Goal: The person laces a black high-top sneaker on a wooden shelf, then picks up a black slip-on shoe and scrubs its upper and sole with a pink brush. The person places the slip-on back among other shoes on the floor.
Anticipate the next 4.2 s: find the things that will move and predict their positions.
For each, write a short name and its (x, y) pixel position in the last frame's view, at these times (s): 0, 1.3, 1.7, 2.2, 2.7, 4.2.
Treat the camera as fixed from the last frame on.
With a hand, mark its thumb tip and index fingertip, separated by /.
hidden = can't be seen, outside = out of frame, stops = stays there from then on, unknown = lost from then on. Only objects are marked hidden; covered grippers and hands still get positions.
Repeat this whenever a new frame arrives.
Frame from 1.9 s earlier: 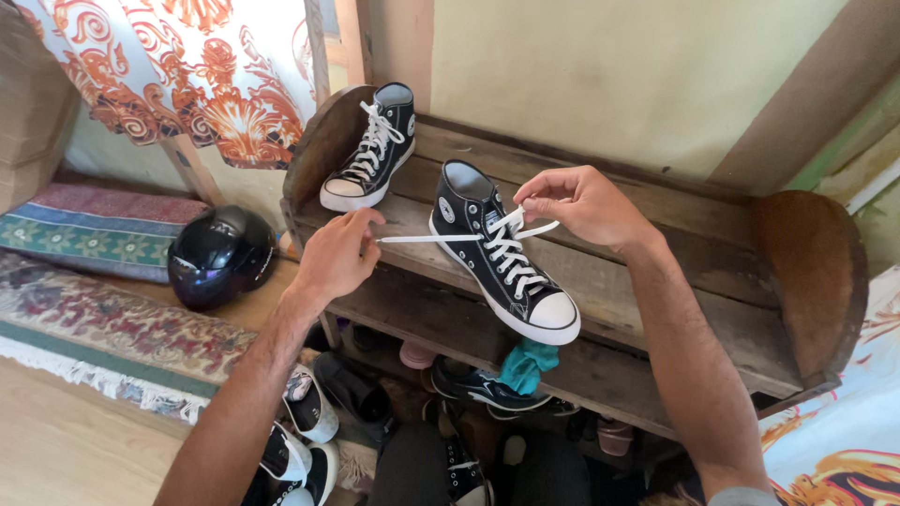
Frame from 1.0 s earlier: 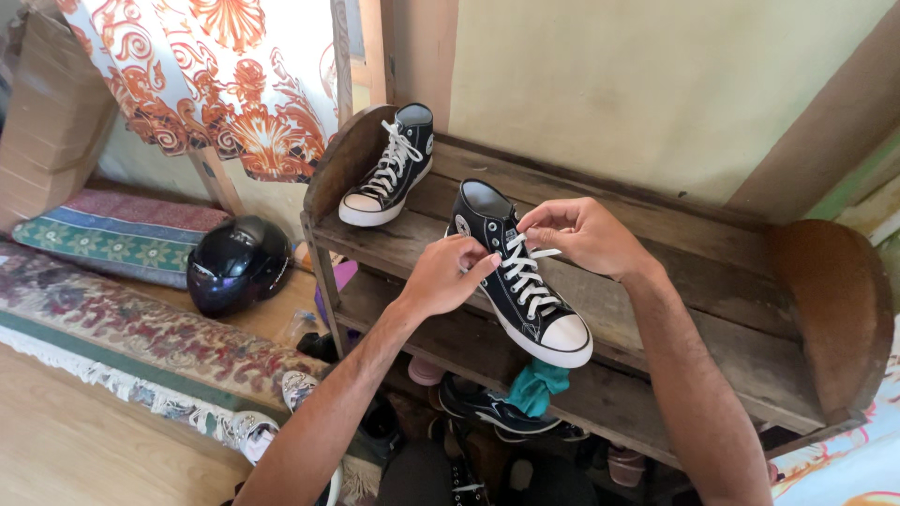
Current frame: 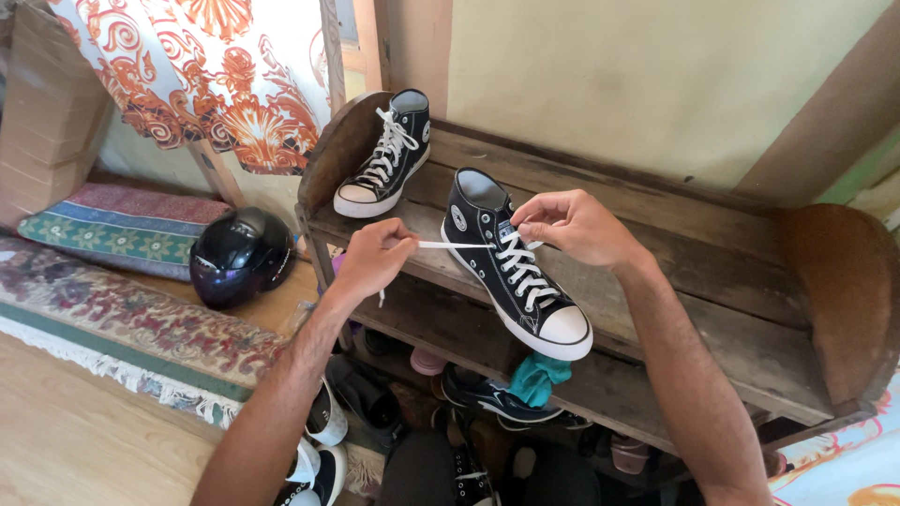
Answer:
black high-top sneaker: (513, 264) (517, 266) (517, 266) (517, 263) (523, 271) (494, 250)
white shoelace: (492, 247) (499, 252) (501, 249) (499, 246) (517, 254) (494, 268)
left hand: (410, 243)/(411, 247) (486, 246)/(481, 250) (457, 243)/(456, 251) (442, 236)/(441, 237) (519, 202)/(495, 185) (474, 244)/(472, 194)
right hand: (523, 230)/(515, 224) (523, 241)/(518, 232) (526, 237)/(519, 228) (532, 238)/(525, 227) (537, 245)/(531, 235) (534, 301)/(530, 252)

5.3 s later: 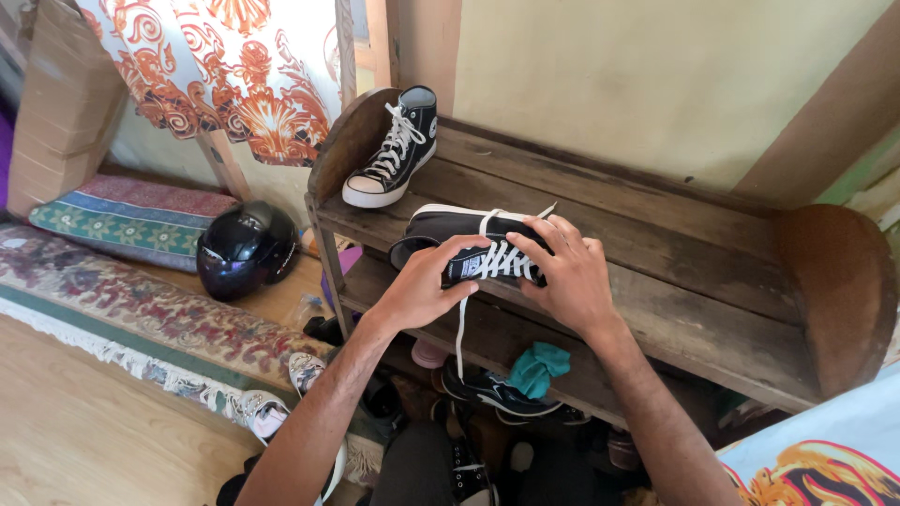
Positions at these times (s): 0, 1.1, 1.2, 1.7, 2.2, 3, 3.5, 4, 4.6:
black high-top sneaker: (485, 253) (500, 254) (499, 253) (499, 253) (489, 254) (480, 252) (502, 241) (508, 244) (510, 240)
white shoelace: (492, 261) (483, 269) (483, 270) (480, 272) (483, 252) (481, 249) (471, 255) stops
left hand: (478, 288)/(487, 240) (470, 276)/(484, 216) (469, 276)/(484, 215) (469, 276)/(484, 213) (469, 280)/(475, 209) (472, 283)/(475, 208) (468, 252)/(479, 196) (486, 243)/(488, 185) (473, 248)/(494, 186)
right hand: (523, 283)/(512, 237) (470, 293)/(465, 294) (468, 282)/(459, 297) (460, 309)/(457, 315) (488, 244)/(487, 240) (480, 237)/(481, 247) (475, 264)/(464, 264) (425, 336)/(420, 321) (398, 363)/(392, 337)

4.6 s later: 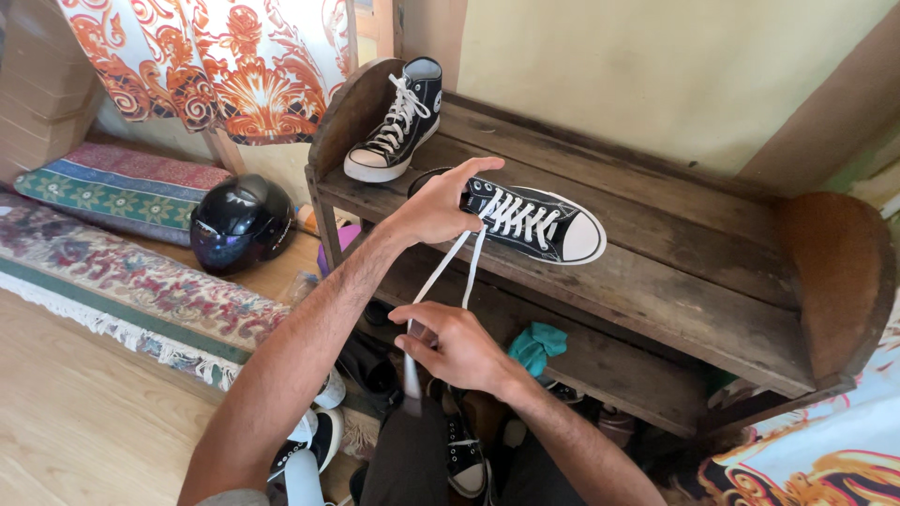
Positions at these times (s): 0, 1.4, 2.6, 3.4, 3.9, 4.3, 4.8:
black high-top sneaker: (515, 219) (515, 220) (515, 223) (523, 209) (531, 208) (487, 196) (487, 196)
white shoelace: (475, 239) (473, 248) (502, 224) (536, 246) (600, 260) (638, 234) (657, 236)
left hand: (476, 226)/(500, 162) (476, 230)/(498, 165) (480, 223)/(495, 171) (496, 193)/(503, 142) (519, 188)/(536, 142) (598, 227)/(606, 214) (589, 246)/(590, 239)
right hand: (398, 344)/(392, 317) (413, 386)/(404, 376) (486, 276)/(472, 244) (543, 272)/(533, 253) (594, 246)/(584, 221) (639, 239)/(630, 212) (739, 237)/(714, 219)

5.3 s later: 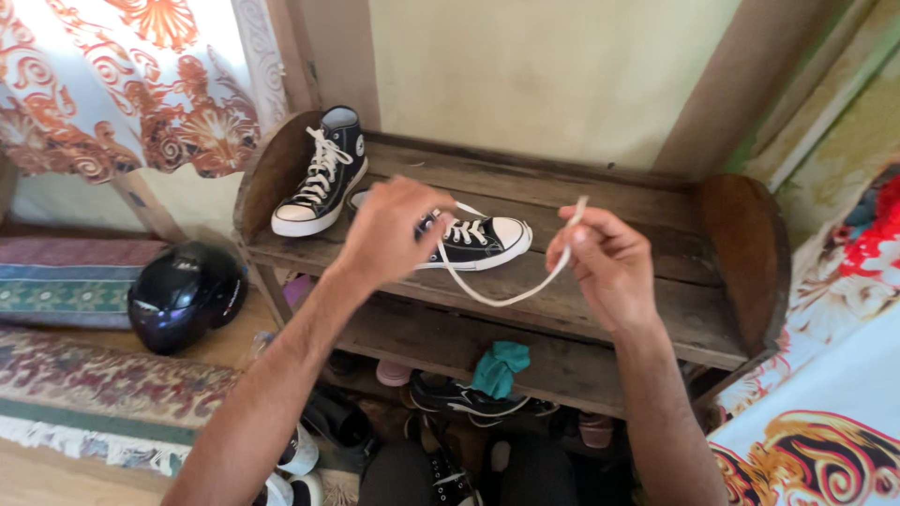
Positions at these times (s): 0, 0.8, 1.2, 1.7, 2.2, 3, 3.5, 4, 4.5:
black high-top sneaker: (458, 236) (410, 241) (410, 244) (409, 251) (407, 251) (410, 251) (413, 240) (411, 242) (395, 245)
white shoelace: (485, 288) (434, 241) (432, 249) (432, 254) (428, 251) (425, 245) (430, 234) (416, 227) (395, 229)
left hand: (448, 221)/(447, 210) (390, 224)/(401, 199) (394, 239)/(406, 202) (398, 243)/(407, 210) (395, 243)/(405, 215) (398, 239)/(401, 219) (397, 244)/(392, 234) (366, 237)/(367, 221) (332, 223)/(337, 204)
right hand: (579, 231)/(565, 218) (446, 220)/(441, 225) (428, 216)/(428, 226) (422, 214)/(425, 224) (423, 203)/(416, 211) (411, 204)/(414, 215) (415, 172)/(414, 181) (443, 143)/(441, 147) (463, 145)/(463, 150)

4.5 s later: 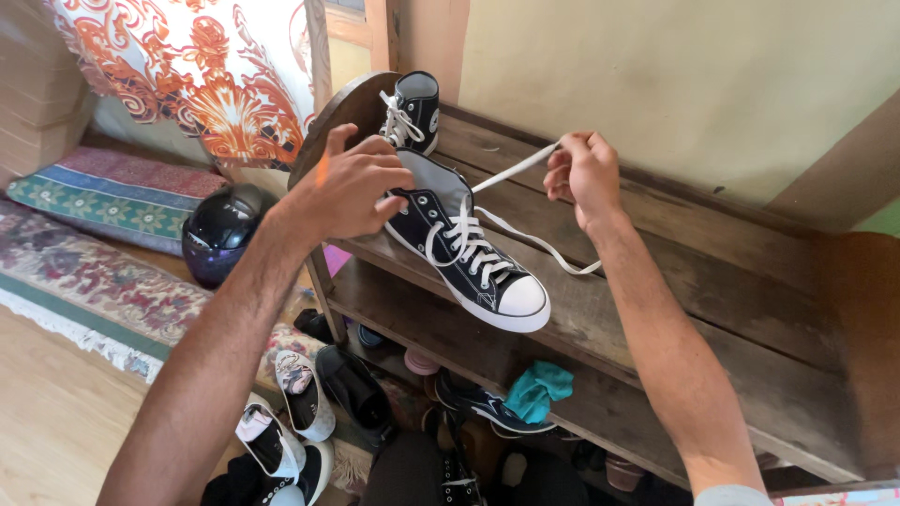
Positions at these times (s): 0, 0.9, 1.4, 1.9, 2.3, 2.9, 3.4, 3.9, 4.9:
left hand: (401, 210)/(411, 188) (433, 220)/(448, 212) (432, 220)/(441, 212) (442, 239)/(449, 210) (447, 229)/(438, 218) (436, 217)/(435, 208) (430, 214)/(429, 208) (440, 217)/(430, 213) (441, 228)/(433, 211)
right hand: (567, 137)/(564, 143) (496, 176)/(485, 170) (537, 155)/(528, 159) (488, 200)/(480, 173) (475, 193)/(469, 182) (479, 189)/(470, 184) (479, 195)/(473, 185) (468, 213)/(462, 199) (474, 219)/(474, 211)

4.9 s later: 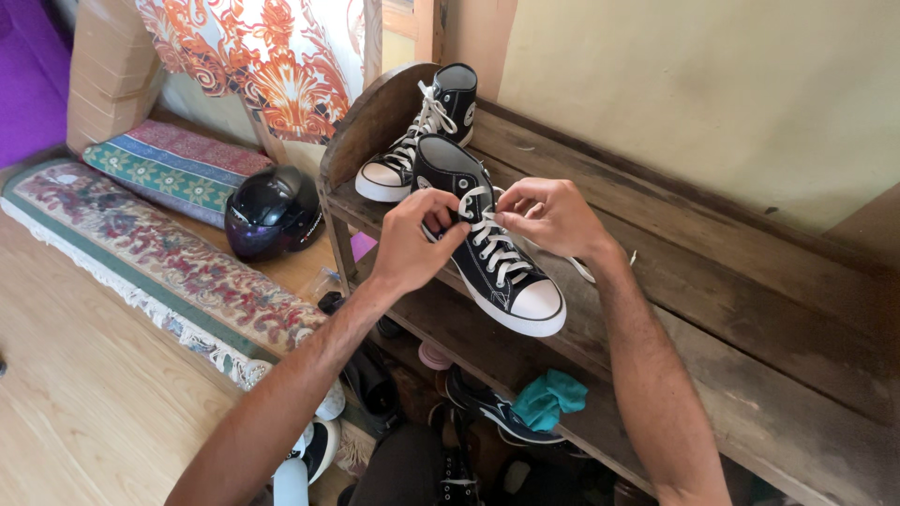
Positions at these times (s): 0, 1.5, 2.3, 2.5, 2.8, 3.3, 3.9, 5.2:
left hand: (463, 225)/(457, 207) (461, 209)/(452, 196) (469, 210)/(466, 208) (466, 210)/(468, 205) (461, 215)/(474, 203) (482, 210)/(487, 153) (475, 185)/(474, 183) (463, 183)/(447, 181)
right hand: (499, 219)/(500, 211) (498, 215)/(499, 207) (505, 200)/(502, 178) (497, 199)/(494, 186) (505, 190)/(501, 177) (509, 189)/(499, 174) (533, 174)/(525, 160) (527, 178)/(526, 171)

